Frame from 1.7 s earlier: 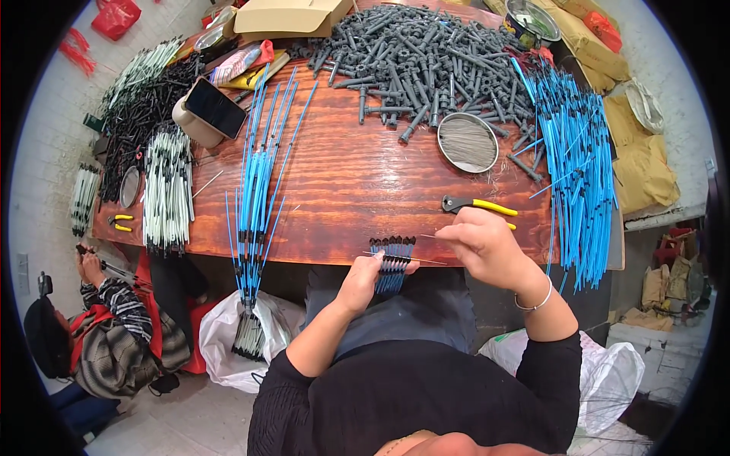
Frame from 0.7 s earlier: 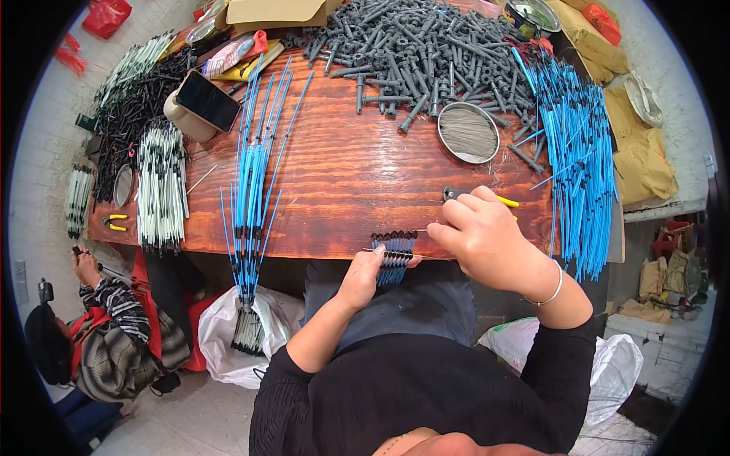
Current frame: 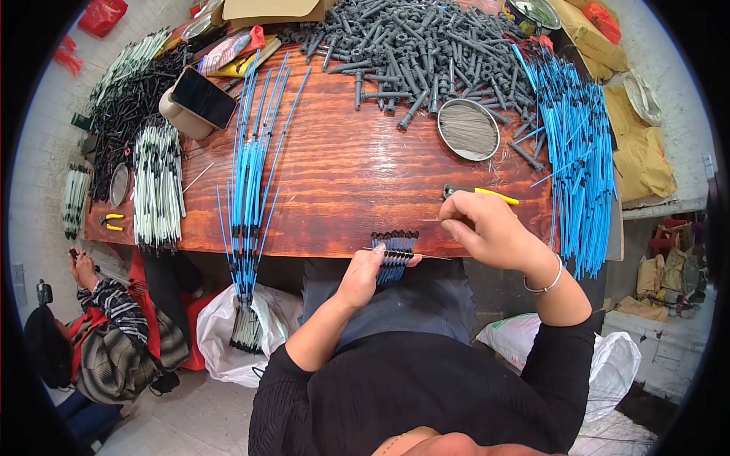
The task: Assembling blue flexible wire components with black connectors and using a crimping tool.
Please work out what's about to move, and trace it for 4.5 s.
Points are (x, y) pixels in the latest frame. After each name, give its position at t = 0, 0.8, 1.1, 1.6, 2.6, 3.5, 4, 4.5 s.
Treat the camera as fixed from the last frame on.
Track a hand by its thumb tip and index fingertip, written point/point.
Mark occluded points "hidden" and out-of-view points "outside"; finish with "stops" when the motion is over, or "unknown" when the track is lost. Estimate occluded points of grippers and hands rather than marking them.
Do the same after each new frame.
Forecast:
thin metal wire: (431, 220) (428, 231) (427, 235) (420, 233) (422, 236) (422, 234) (413, 235) (404, 236)
right hand: (450, 228)/(449, 220) (469, 149)/(469, 144) (453, 246)/(438, 235) (454, 245)/(434, 234) (451, 251)/(449, 245) (448, 239)/(441, 231) (450, 240)/(433, 233) (445, 245)/(423, 232)

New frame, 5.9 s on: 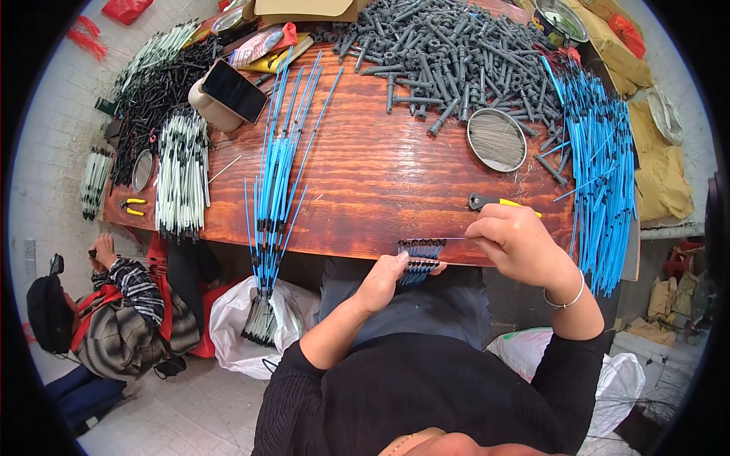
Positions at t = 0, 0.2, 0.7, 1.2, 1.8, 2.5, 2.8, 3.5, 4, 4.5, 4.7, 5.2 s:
bundle of blue ribs with black connectors: (420, 261) (419, 261) (416, 259) (416, 260) (399, 306) (383, 356) (416, 299) (415, 255) (412, 270) (422, 263) (424, 266) (415, 261)
thin metal wire: (443, 239) (442, 238) (439, 235) (425, 239) (416, 345) (356, 425) (420, 353) hidden hidden (439, 266) (441, 273) (425, 280)
left hand: (402, 246)/(437, 261) (407, 250)/(436, 263) (398, 242)/(437, 260) (399, 248)/(436, 262) (414, 322)/(426, 313) (399, 387)/(413, 376) (421, 335)/(435, 323) (428, 279)/(434, 263) (420, 276)/(415, 249) (428, 284)/(438, 266) (428, 288)/(439, 266) (421, 286)/(434, 257)
right hand: (483, 240)/(476, 235) (484, 237)/(478, 231) (484, 235)/(476, 229) (469, 242)/(463, 235) (457, 277)/(460, 237) (449, 350)/(385, 284) (442, 275)/(424, 217) (407, 268)/(431, 273) (405, 252)/(437, 257) (451, 219)/(468, 221) (416, 212)/(424, 210) (508, 135)/(511, 138)

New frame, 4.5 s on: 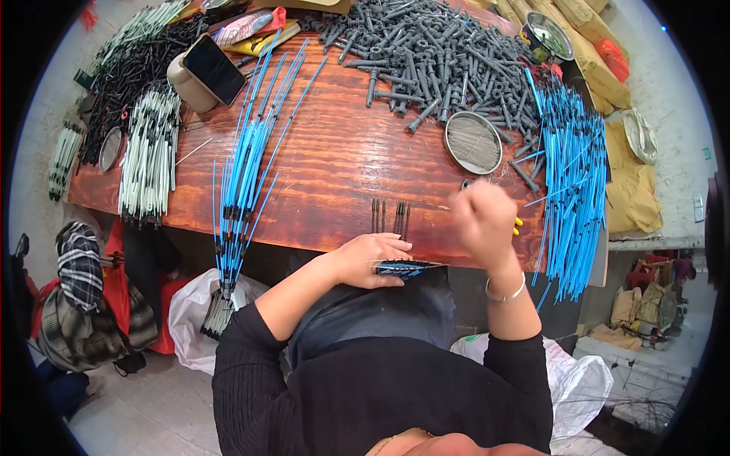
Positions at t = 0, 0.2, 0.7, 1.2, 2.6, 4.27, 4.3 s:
thin metal wire: (413, 264) (415, 271) (398, 278) (402, 282) (403, 283) (406, 246) (408, 243)
left hand: (401, 282)/(412, 264) (401, 286)/(413, 265) (394, 284)/(408, 255) (393, 284)/(408, 253) (393, 285)/(409, 253) (398, 289)/(401, 274) (390, 286)/(395, 271)
right hand: (432, 215)/(449, 218) (394, 208)/(402, 206) (490, 141)/(492, 144) (479, 186)/(475, 178) (433, 215)/(434, 213) (381, 280)/(382, 272) (382, 278)/(382, 272)

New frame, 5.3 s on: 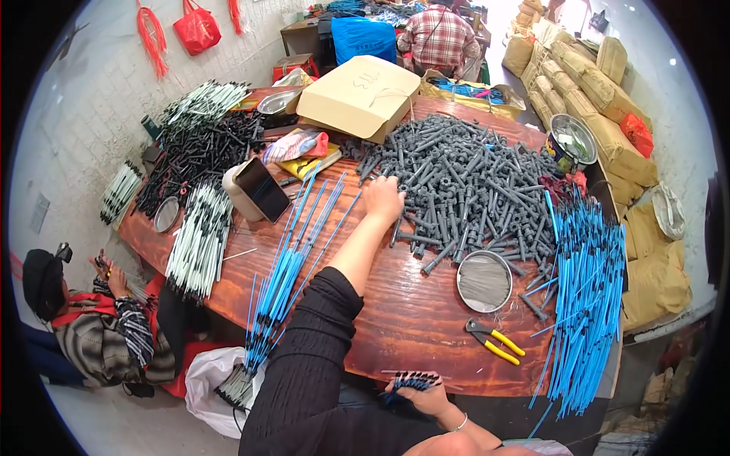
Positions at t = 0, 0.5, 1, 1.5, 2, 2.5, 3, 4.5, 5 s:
bundle of blue ribs with black connectors: (411, 383) (406, 385) (376, 386) (370, 387) (370, 383) (374, 388) (364, 391) (359, 399) (351, 406)
thin metal wire: (411, 372) (409, 372) (384, 370) (378, 369) (384, 368) (389, 374) (377, 377) (370, 380) (359, 385)
gray plastic notched tube: hidden (389, 194) (336, 340) (341, 363) (343, 365) (346, 376) (340, 375) (338, 398) (329, 407)
left hand: (400, 194)/(395, 184) (392, 206)/(385, 197) (326, 335)/(332, 328) (330, 364)/(344, 348) (353, 381)/(346, 348) (358, 395)/(345, 366) (349, 390)/(346, 368) (339, 417)/(348, 390) (327, 415)/(338, 397)
right hand: (396, 389)/(392, 386) (391, 390)/(389, 387) (366, 388)/(364, 382) (360, 388)/(357, 382) (356, 385)/(352, 378) (356, 390)/(356, 382) (353, 390)/(362, 382) (357, 402)/(354, 393) (348, 409)/(355, 406)

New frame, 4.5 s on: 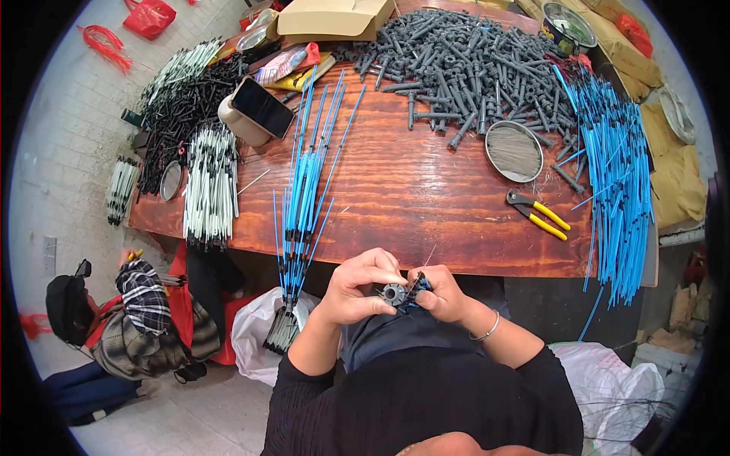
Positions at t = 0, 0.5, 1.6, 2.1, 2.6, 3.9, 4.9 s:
bundle of blue ribs with black connectors: (415, 293) (408, 304) (404, 275) (399, 275) (393, 282) (382, 286) (406, 303)
thin metal wire: (423, 267) (412, 276) (405, 242) (399, 248) (396, 256) (390, 277) (409, 285)
gray plastic notched tube: (392, 294) (385, 308) (380, 256) (372, 252) (371, 262) (363, 279) (385, 296)
left hand: (398, 318)/(402, 282) (384, 320)/(393, 293) (387, 268)/(379, 247) (386, 264)/(373, 243) (379, 269)/(373, 245) (393, 278)/(380, 268) (411, 292)/(403, 289)
right hand: (414, 296)/(407, 291) (406, 309)/(411, 307) (408, 273)/(402, 258) (401, 278)/(397, 265) (402, 283)/(396, 272) (396, 291)/(392, 289) (548, 232)/(549, 214)

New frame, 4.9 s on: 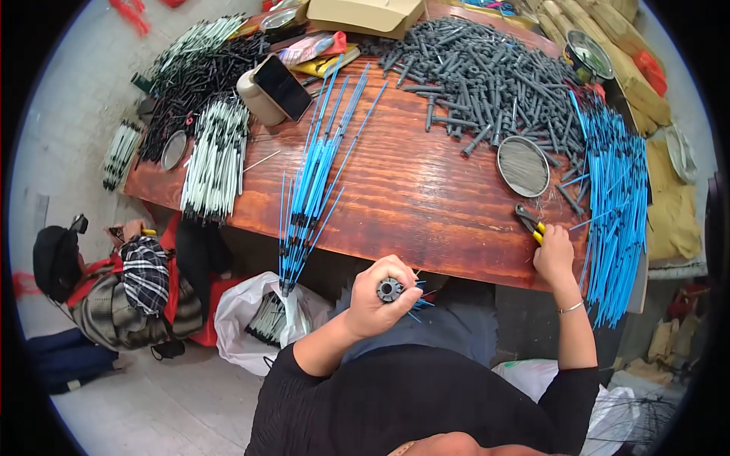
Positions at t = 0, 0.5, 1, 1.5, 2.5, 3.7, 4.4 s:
bundle of blue ribs with black connectors: (408, 299) (408, 301) (407, 299) (403, 300) (408, 313) (403, 304) (415, 315)
gray plastic notched tube: (389, 290) (396, 290) (396, 288) (387, 288) (408, 306) (403, 296) (415, 308)
yellow-handled pliers: (534, 227) (451, 264) (452, 266) (435, 277) (465, 325) (463, 307) (471, 332)
left hand: (415, 288)/(407, 285) (428, 291)/(414, 255) (432, 296)/(416, 256) (421, 304)/(416, 273) (426, 341)/(430, 296) (434, 323)/(432, 287) (441, 332)/(438, 300)
right hand: (543, 247)/(546, 229) (481, 248)/(470, 221) (489, 247)/(472, 220) (444, 264)/(436, 244) (473, 342)/(477, 311) (478, 344)/(475, 321) (479, 360)/(467, 346)

